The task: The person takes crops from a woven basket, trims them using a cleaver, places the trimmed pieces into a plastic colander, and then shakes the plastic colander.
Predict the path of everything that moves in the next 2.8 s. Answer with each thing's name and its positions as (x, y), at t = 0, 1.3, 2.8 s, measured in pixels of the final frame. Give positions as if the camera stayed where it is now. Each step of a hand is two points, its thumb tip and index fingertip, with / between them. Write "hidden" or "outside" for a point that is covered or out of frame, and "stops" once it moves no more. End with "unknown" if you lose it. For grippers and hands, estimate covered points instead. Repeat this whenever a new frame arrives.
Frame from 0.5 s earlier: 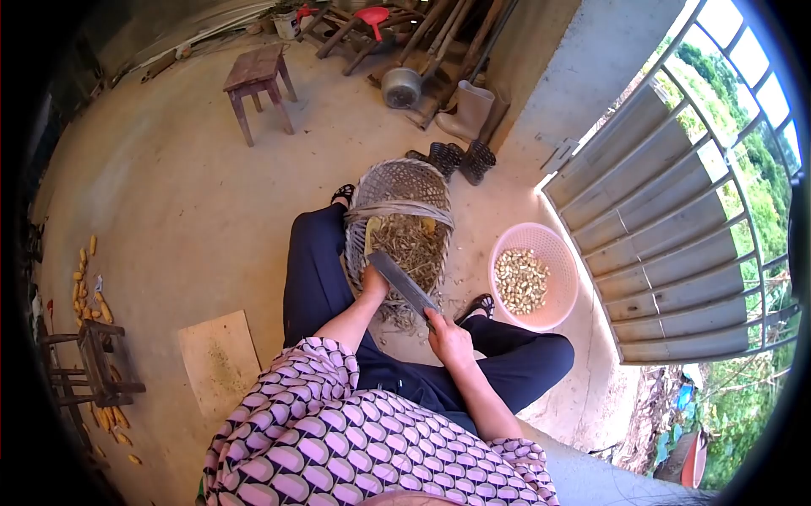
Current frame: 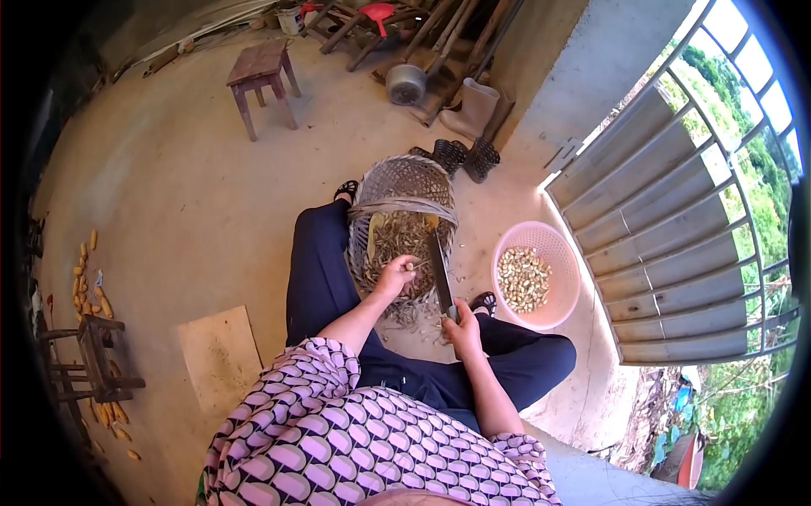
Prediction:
small pale crop bulb: (409, 267) (411, 283) hidden
left hand: (415, 274)/(418, 262) (420, 274)/(422, 269) (526, 273)/(514, 241)

